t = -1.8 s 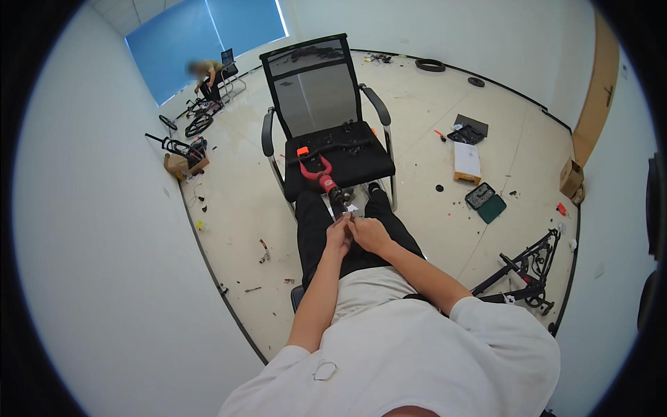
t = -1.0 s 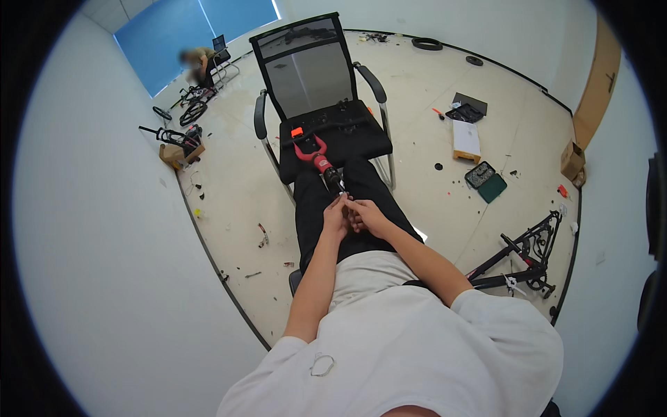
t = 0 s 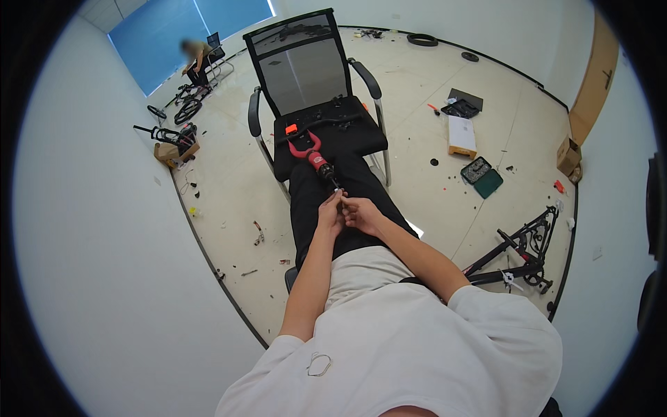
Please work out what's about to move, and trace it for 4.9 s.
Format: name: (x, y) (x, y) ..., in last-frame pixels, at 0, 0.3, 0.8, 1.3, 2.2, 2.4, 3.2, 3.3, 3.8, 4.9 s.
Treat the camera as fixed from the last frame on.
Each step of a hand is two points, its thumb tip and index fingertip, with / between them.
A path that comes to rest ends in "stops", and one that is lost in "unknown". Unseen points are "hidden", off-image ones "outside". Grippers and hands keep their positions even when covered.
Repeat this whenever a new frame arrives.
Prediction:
right hand: (345, 196)/(344, 206) (345, 196)/(345, 206) (344, 198)/(345, 205) (341, 201)/(344, 205) (341, 202)/(349, 202) (340, 201)/(347, 203) (343, 196)/(347, 206) (343, 196)/(347, 205) (340, 205)/(348, 205) (336, 207)/(344, 201)

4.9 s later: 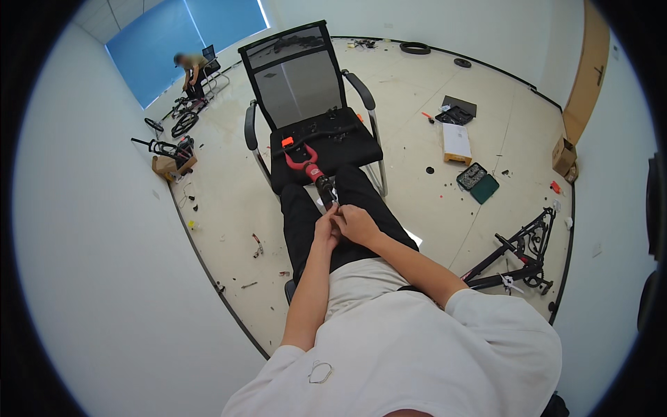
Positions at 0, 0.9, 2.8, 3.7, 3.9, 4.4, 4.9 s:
right hand: (334, 218)/(341, 212) (339, 208)/(342, 216) (343, 214)/(339, 220) (336, 215)/(339, 219) (342, 213)/(344, 210) (346, 217)/(342, 209) (348, 212)/(351, 207)

